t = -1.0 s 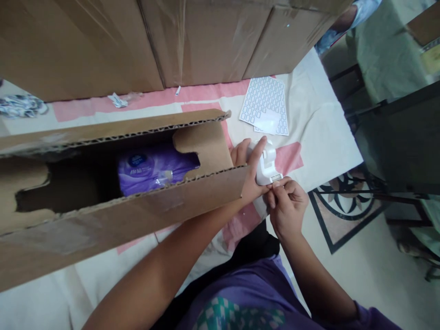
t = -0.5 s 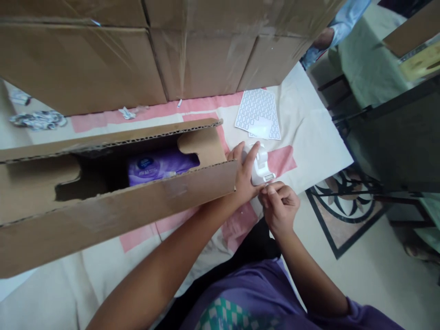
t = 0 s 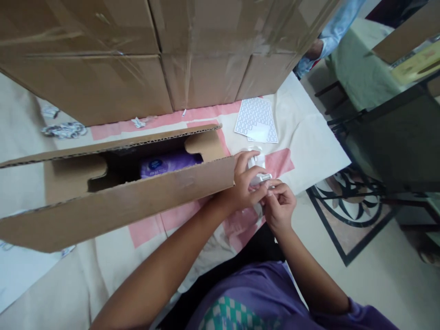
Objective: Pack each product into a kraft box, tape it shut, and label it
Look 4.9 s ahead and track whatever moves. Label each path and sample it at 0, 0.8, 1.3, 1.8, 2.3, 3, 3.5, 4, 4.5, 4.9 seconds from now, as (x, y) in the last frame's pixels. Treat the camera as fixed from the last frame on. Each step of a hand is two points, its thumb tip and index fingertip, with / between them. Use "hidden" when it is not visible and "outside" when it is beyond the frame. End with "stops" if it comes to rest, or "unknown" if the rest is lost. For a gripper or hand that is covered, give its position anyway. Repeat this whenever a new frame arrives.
long kraft box with purple product: (134, 183) (134, 183) (134, 183) (134, 183) (129, 160) (144, 153) (147, 153) (145, 155) (146, 152) (148, 151)
strip of clear tape: (268, 188) (269, 186) (266, 195) (256, 220) hidden (85, 100) (107, 113) (131, 123) (141, 131) (119, 109)
left hand: (268, 185)/(267, 176) (274, 185)/(272, 186) (286, 208)/(282, 205) (263, 239)/(243, 201) unknown
right hand: (267, 191)/(272, 196) (263, 188)/(267, 185) (253, 204)/(266, 189) (243, 189)/(244, 194) (166, 144)/(143, 134) (160, 159)/(139, 129) (167, 156)/(139, 125) (170, 154)/(138, 124) (168, 155)/(136, 124) (169, 155)/(136, 119)

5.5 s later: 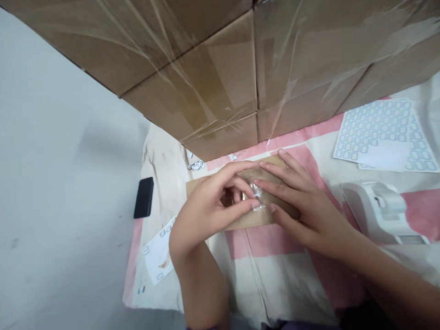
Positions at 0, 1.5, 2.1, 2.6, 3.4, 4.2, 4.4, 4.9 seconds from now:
left hand: (259, 204)/(259, 167) (255, 189)/(252, 162) (248, 178)/(253, 167) (244, 187)/(252, 163) (243, 175)/(249, 164) (249, 180)/(253, 191) (247, 180)/(250, 192) (243, 176)/(249, 185)
right hand: (270, 207)/(249, 184) (271, 204)/(260, 168) (271, 205)/(261, 168) (271, 205)/(259, 169) stops

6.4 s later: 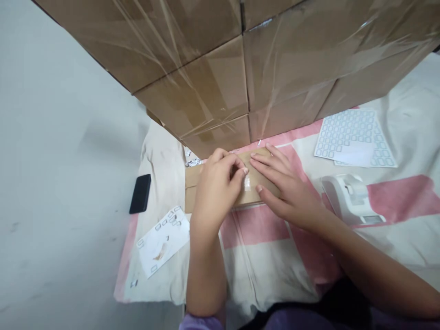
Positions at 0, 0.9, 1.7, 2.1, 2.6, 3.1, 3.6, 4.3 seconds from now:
long kraft box with purple product: (241, 182) (237, 180) (221, 186) stops
left hand: (243, 169)/(245, 174) (241, 160)/(233, 162) (323, 189)/(330, 184) (355, 145)/(328, 132) (344, 154)/(321, 134) (341, 158)/(347, 137) (321, 145)/(339, 129) (322, 140)/(337, 127)
right hand: (258, 187)/(247, 161) (258, 187)/(244, 162) (390, 111)/(382, 110) unknown

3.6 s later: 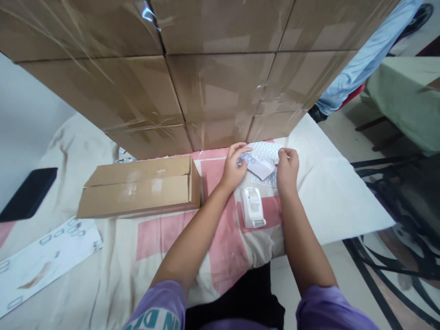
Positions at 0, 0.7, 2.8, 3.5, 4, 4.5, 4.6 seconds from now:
long kraft box with purple product: (140, 188) (140, 188) (140, 188) (140, 188) (140, 188) (155, 187) (163, 184)
small label sticker: hidden hidden (242, 154) (240, 153) (249, 152) (224, 163) (212, 168)
left hand: (242, 162)/(252, 152) (242, 158)/(250, 149) (243, 151)/(243, 158) (242, 150)/(243, 157) (256, 153)/(255, 150) (102, 152)/(96, 149) (124, 155)/(118, 158)
right hand: (280, 151)/(279, 152) (267, 149)/(262, 155) unknown

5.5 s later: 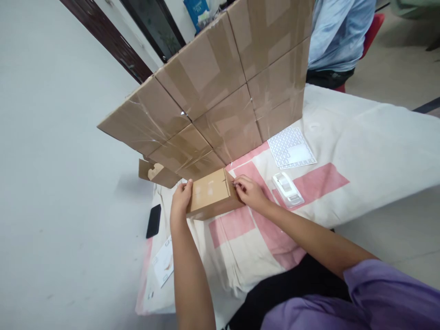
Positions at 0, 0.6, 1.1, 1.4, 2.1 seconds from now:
right hand: (238, 187)/(235, 188) (237, 187)/(235, 187) (237, 187)/(237, 189) (238, 188)/(238, 189) (238, 195)/(237, 197)

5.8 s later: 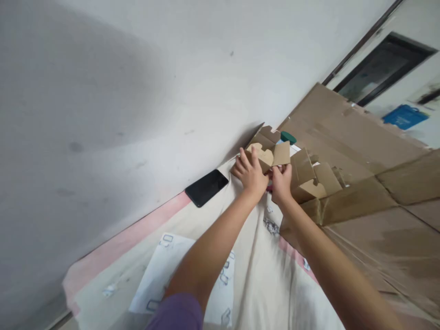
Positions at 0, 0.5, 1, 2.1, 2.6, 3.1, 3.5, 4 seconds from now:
empty kraft box with open flaps: (265, 151) (267, 146) (270, 146) (270, 147) (264, 149) (271, 144) (303, 143) (302, 141)
dark green canister: (288, 138) (286, 133) (286, 139) hidden (292, 150) (289, 176) (311, 302) outside
left hand: (269, 171)/(251, 149) (263, 177)/(246, 158) (257, 179)/(247, 159) (261, 178)/(248, 158) (262, 176)/(246, 157) (264, 170)/(249, 147) (276, 171)/(258, 143) (280, 166)/(257, 140)
right hand: (274, 168)/(279, 162) (280, 137)/(286, 133) (275, 133)/(287, 132) unknown

